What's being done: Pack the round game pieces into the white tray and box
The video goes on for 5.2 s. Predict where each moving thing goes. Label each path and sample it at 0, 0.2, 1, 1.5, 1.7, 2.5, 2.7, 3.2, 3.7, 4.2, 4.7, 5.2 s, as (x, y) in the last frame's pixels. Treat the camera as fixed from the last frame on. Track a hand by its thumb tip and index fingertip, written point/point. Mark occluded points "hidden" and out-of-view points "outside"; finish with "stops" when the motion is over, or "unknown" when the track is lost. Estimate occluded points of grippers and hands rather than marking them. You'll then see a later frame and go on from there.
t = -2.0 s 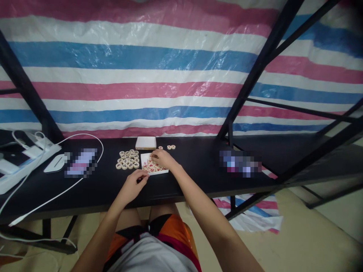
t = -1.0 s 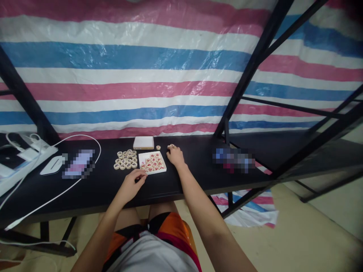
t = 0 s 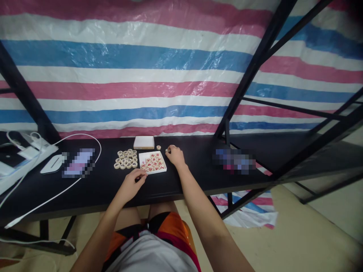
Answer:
round wooden piece with red marking: (167, 150) (162, 148) (147, 153) (148, 157) stops
round wooden piece with red marking: (172, 146) (172, 146) (172, 146) (172, 146) (172, 146) (170, 149) (156, 147) (143, 161) stops
round wooden piece with red marking: (159, 147) (159, 147) (159, 147) (159, 147) (159, 147) (159, 147) (159, 147) (159, 147) (159, 147) (158, 148) (156, 144) (140, 156)
right hand: (167, 151)/(168, 149) (162, 149)/(161, 147) (147, 154)/(148, 155) (147, 157)/(147, 159) (158, 149)/(156, 148) (170, 150)/(168, 149) (157, 149)/(155, 149) (142, 162)/(142, 162) (142, 164)/(142, 165) (161, 150)/(157, 146) (157, 148)/(156, 146) (139, 158)/(141, 157)

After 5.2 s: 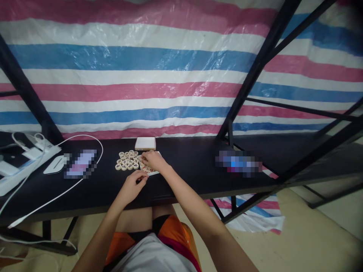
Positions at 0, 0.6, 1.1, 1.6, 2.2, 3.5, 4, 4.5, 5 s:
left hand: (147, 177)/(149, 178) (146, 177)/(149, 178) (146, 177)/(149, 178) (146, 177)/(149, 179) (138, 173)/(141, 172) (120, 171)/(120, 167) (118, 172)/(118, 169) stops
right hand: (141, 159)/(142, 158) (157, 151)/(156, 150) (160, 155)/(159, 153) stops

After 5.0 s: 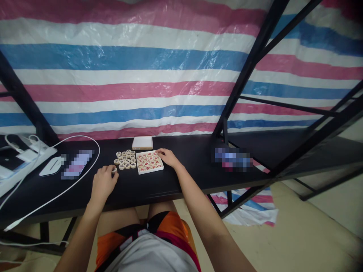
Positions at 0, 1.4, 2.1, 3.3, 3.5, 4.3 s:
round wooden piece with black marking: (114, 170) (119, 166) (141, 153) (140, 155) (140, 155) hidden
round wooden piece with black marking: (121, 166) hidden hidden (122, 167) (122, 169) (139, 159)
left hand: (115, 172)/(115, 169) (120, 171)/(122, 167) (142, 155)/(143, 158) (123, 170)/(125, 171) (124, 170)/(125, 172) (142, 160)/(143, 162)

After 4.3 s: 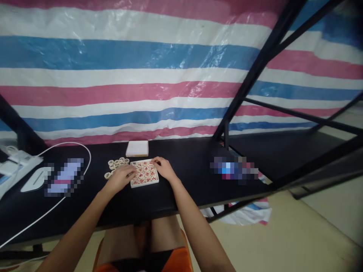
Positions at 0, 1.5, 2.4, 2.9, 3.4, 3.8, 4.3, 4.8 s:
round wooden piece with black marking: hidden hidden (122, 179) (123, 182) (130, 180) (135, 180) stops
left hand: (138, 173)/(139, 173) (139, 181)/(142, 181) (123, 180)/(125, 173) (125, 185)/(126, 178) (132, 183)/(132, 179) (137, 186)/(138, 184) (129, 182)/(130, 177) (119, 182)/(121, 174)
right hand: (156, 163)/(152, 163) (158, 169)/(154, 166) (159, 170)/(155, 167) (162, 171)/(157, 168) (162, 171)/(158, 169) (160, 172)/(157, 171) (165, 170)/(159, 168) (165, 170)/(159, 170)

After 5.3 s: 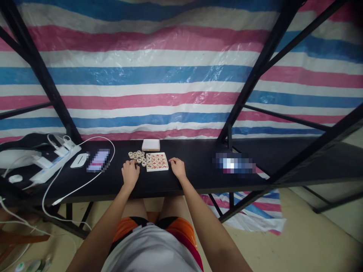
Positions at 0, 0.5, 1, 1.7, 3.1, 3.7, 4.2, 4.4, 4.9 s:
round wooden piece with black marking: (135, 163) (135, 165) (153, 166) (153, 167) hidden hidden hidden hidden hidden
round wooden piece with black marking: hidden (139, 160) (139, 160) (138, 160) (156, 161) (150, 157) stops
left hand: (136, 165)/(136, 162) (136, 166)/(136, 164) (154, 169)/(156, 170) (140, 162)/(142, 157) (157, 163)/(159, 164) (150, 159)/(154, 158) stops

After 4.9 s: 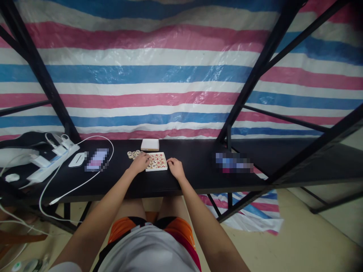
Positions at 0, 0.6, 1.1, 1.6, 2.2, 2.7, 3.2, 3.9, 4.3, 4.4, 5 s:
round wooden piece with black marking: hidden hidden hidden hidden (141, 164) (139, 164) (154, 155) stops
left hand: (149, 159)/(152, 159) (139, 163)/(140, 161) (153, 169)/(157, 161) (155, 164)/(156, 161) (142, 166)/(143, 162) (141, 164)/(141, 163) (155, 158)/(155, 157) (153, 156)/(152, 158) (137, 163)/(140, 161) (138, 164)/(140, 161) (141, 165)/(143, 163)

